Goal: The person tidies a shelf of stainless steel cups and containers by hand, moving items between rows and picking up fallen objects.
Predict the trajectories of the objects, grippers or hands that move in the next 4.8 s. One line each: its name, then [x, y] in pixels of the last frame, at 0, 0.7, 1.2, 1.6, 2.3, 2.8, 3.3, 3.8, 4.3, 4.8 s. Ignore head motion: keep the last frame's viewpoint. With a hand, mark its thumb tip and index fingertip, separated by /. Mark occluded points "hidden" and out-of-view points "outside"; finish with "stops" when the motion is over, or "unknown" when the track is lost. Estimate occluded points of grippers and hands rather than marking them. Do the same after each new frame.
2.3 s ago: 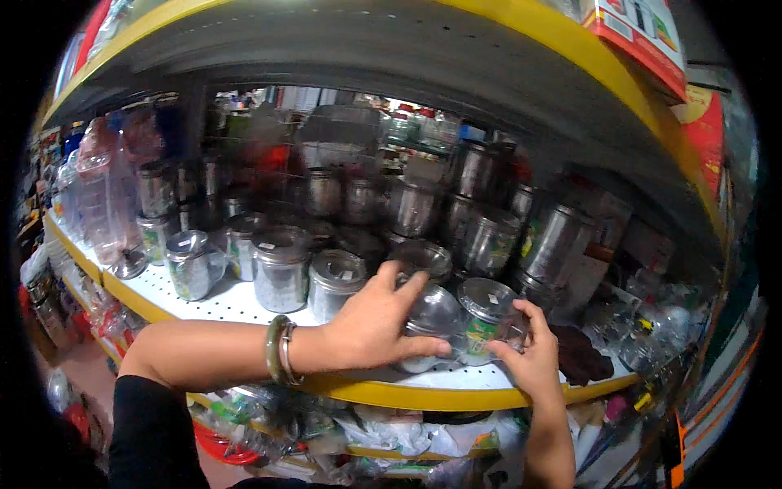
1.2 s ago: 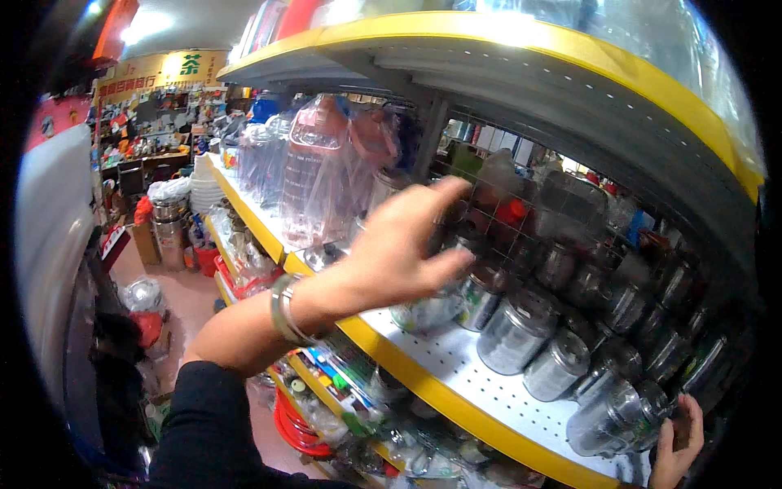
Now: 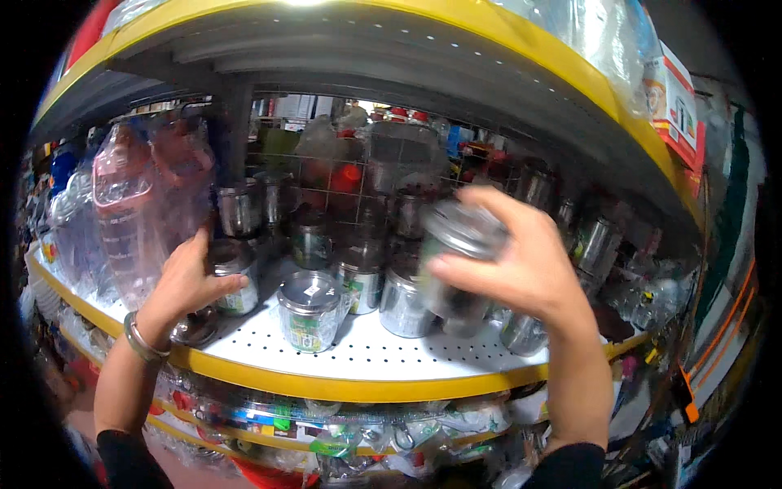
lidded steel mug in plastic wrap: [462, 263] [456, 343] [459, 335] stops
lidded steel mug with label: [232, 276] [232, 276] [232, 276] [232, 276] [232, 276] [232, 276] [240, 272] [231, 249] [517, 258] [548, 239]
large lidded steel mug: [406, 297] [406, 297] [402, 297] [446, 228] [503, 173] [496, 183] [514, 184] [506, 184] stops
left hand: [235, 285]/[207, 220] [239, 281]/[219, 226] [228, 281]/[207, 222] [230, 281]/[209, 225] [242, 283]/[212, 225] [239, 287]/[206, 229] [252, 284]/[218, 219] [243, 274]/[204, 195] [518, 296]/[499, 128] [521, 255]/[507, 152]
right hand: [431, 268]/[456, 213] [395, 303]/[435, 263] [387, 279]/[405, 239] [450, 218]/[469, 181] [493, 157]/[513, 130] [477, 163]/[502, 153] [494, 174]/[502, 152] [493, 191]/[503, 142] [545, 307]/[516, 156] [542, 238]/[559, 206]

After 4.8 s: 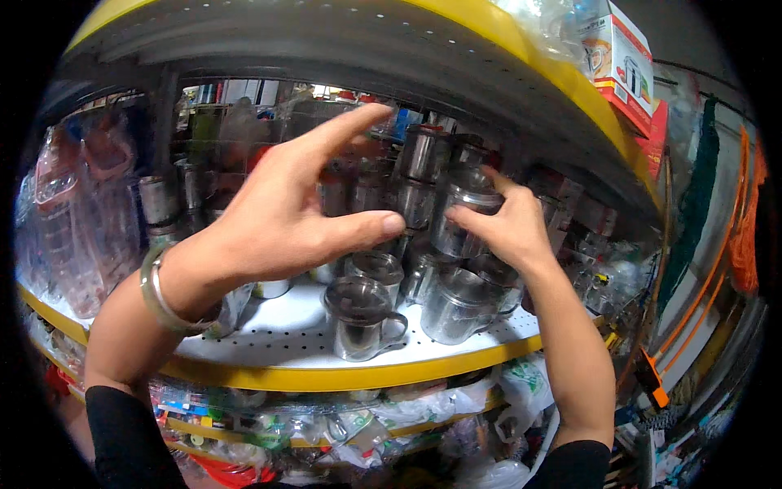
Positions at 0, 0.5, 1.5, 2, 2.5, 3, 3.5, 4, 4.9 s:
lidded steel mug in plastic wrap: [358, 318] [358, 318] [358, 318] [338, 309] [285, 309] [300, 312] [270, 314] stops
lidded steel mug with label: [466, 214] [446, 224] stops
wrapped steel mug with green label: [229, 312] [229, 312] [229, 312] [233, 289] [237, 291] [239, 288] [197, 288] stops
plain lidded steel mug: [374, 273] [374, 273] [374, 273] [355, 266] [329, 267] [342, 266] [304, 267] [286, 262] [286, 262]
steel mug with bright green label: [225, 221] [225, 221] [225, 221] [225, 221] [225, 221] [225, 221] [225, 221] [225, 221] [239, 187]
left hand: [394, 228]/[383, 111] [218, 266]/[214, 200] [241, 355]/[234, 290] [252, 324]/[247, 232] [252, 332]/[247, 236] [257, 322]/[254, 245] [205, 285]/[211, 213] [165, 192]/[162, 166] [170, 221]/[162, 179]
right hand: [455, 212]/[481, 177] [425, 223]/[466, 194] [392, 301]/[419, 271] [368, 259]/[377, 251] [354, 246]/[352, 248] [358, 230]/[357, 234] [329, 226]/[340, 230] [229, 208]/[240, 188] [223, 181]/[245, 143]

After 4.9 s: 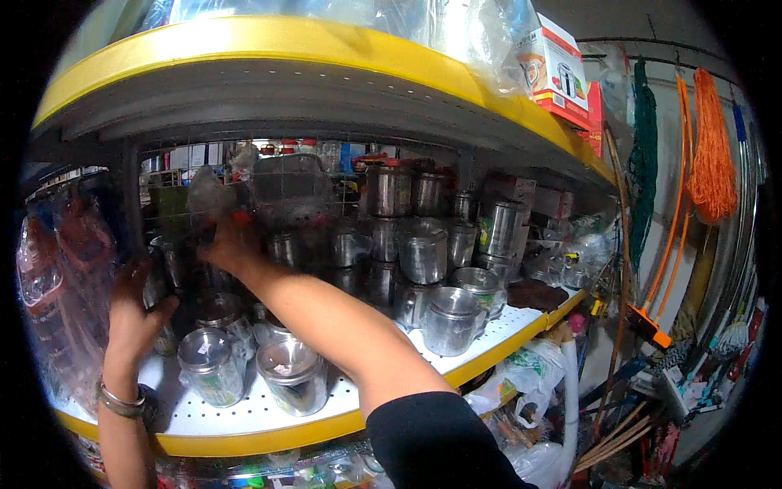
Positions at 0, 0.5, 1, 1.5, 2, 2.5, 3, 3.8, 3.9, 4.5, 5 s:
steel mug with bright green label: [217, 259] [361, 230] [521, 284] [523, 299] [520, 277] [384, 334] [359, 325] hidden hidden hidden hidden
small lidded steel mug: [173, 262] [173, 262] [173, 262] [173, 262] [173, 262] [173, 262] [173, 262] [173, 262] [173, 262] [181, 260] [190, 225]
left hand: [159, 305]/[141, 263] [164, 306]/[144, 261] [153, 310]/[139, 262] [151, 312]/[137, 266] [150, 315]/[135, 270] [152, 314]/[137, 268] [167, 320]/[149, 271] [133, 278]/[123, 253] [143, 286]/[128, 254] [156, 287]/[133, 268] [155, 284]/[131, 267]
right hand: [199, 255]/[212, 214] [353, 249]/[381, 176] [518, 279]/[538, 245] [519, 297]/[528, 267] [529, 276]/[530, 240] [372, 346]/[389, 303] [353, 339]/[361, 295] [216, 253]/[216, 223] [192, 261]/[189, 226] [167, 261]/[177, 235] [192, 237]/[206, 198]

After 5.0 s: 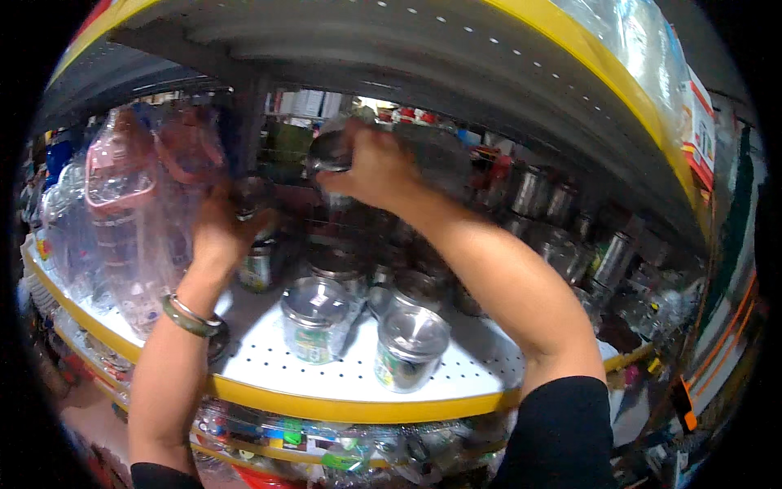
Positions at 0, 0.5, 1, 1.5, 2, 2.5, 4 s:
lidded steel mug in plastic wrap: [409, 347] [409, 347] [409, 347] [409, 347] [409, 347] [409, 347] [321, 314]
small lidded steel mug: [332, 167] [497, 321] [496, 318] [493, 307] stops
small lidded steel mug with sticker: [250, 202] [266, 202] [500, 292] [516, 345] [481, 351] [454, 344] [401, 322]
left hand: [266, 216]/[242, 192] [277, 209]/[248, 192] [504, 325]/[464, 275] [521, 368]/[504, 332] [430, 311]/[428, 267] [281, 253]/[262, 223] [377, 365]/[420, 352]
right hand: [330, 180]/[354, 145] [484, 321]/[515, 300] [494, 327]/[507, 298] [526, 358]/[536, 318] [483, 381]/[494, 327] [449, 373]/[472, 295] [390, 250]/[394, 255]

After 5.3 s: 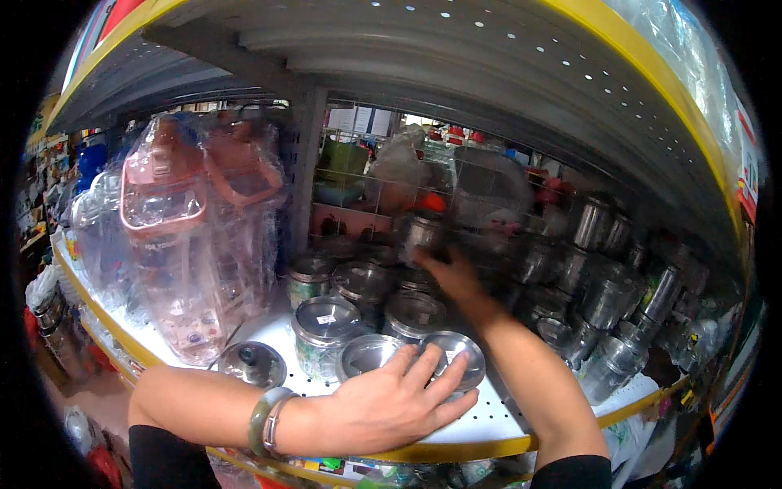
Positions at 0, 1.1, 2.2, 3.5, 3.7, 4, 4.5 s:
lidded steel mug in plastic wrap: [370, 361] [377, 383] [377, 383] [377, 383] [377, 383] [373, 384] [384, 252]
wrapped steel mug with green label: [328, 336] [331, 335] [299, 317] [305, 322] stops
small lidded steel mug with sticker: [451, 363] [442, 369] [450, 369] [340, 230] [333, 228] stops
left hand: [433, 408]/[474, 389] [319, 359]/[326, 291] [315, 334]/[296, 288] [287, 386]/[271, 354] [279, 385]/[262, 346] [280, 382]/[262, 339] [274, 382]/[251, 333]
right hand: [413, 253]/[429, 242] [436, 401]/[455, 322] [438, 394]/[459, 326] [319, 216]/[353, 196] [325, 205]/[359, 180] [363, 409]/[382, 329] [371, 247]/[399, 211]

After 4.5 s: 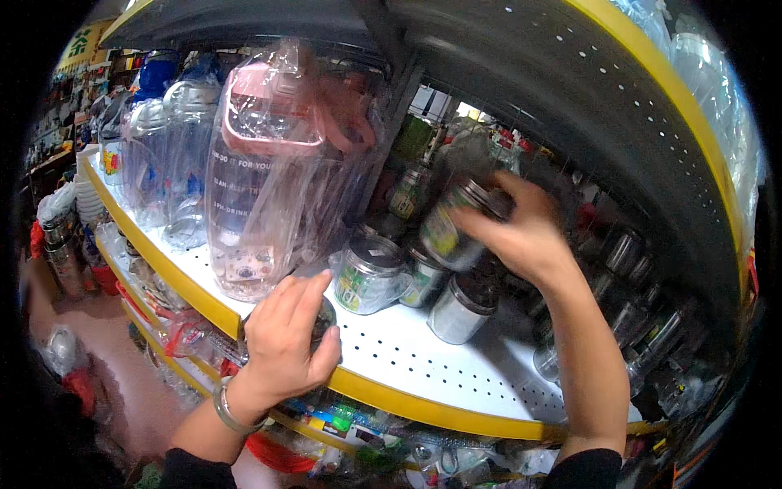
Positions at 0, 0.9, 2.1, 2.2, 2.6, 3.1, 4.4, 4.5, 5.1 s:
lidded steel mug in plastic wrap: [462, 224] [438, 214] stops
steel cup with price sticker on lid: hidden hidden [395, 410] [395, 409] [387, 473] [413, 331] [416, 312] stops
wrapped lidded steel cup: hidden hidden [428, 418] [426, 416] [429, 440] [435, 483] [473, 352] stops
left hand: [327, 329]/[320, 275] [289, 304]/[296, 276] [404, 419]/[387, 382] [404, 417]/[386, 380] outside/[385, 437] [419, 369]/[392, 261] [408, 352]/[399, 296] outside/[437, 471] outside
right hand: [454, 217]/[477, 192] [515, 282]/[527, 254] [410, 420]/[444, 398] [409, 415]/[443, 394] [413, 404]/[442, 387] outside/[451, 457] [534, 377]/[545, 333] [546, 434]/[526, 402] outside

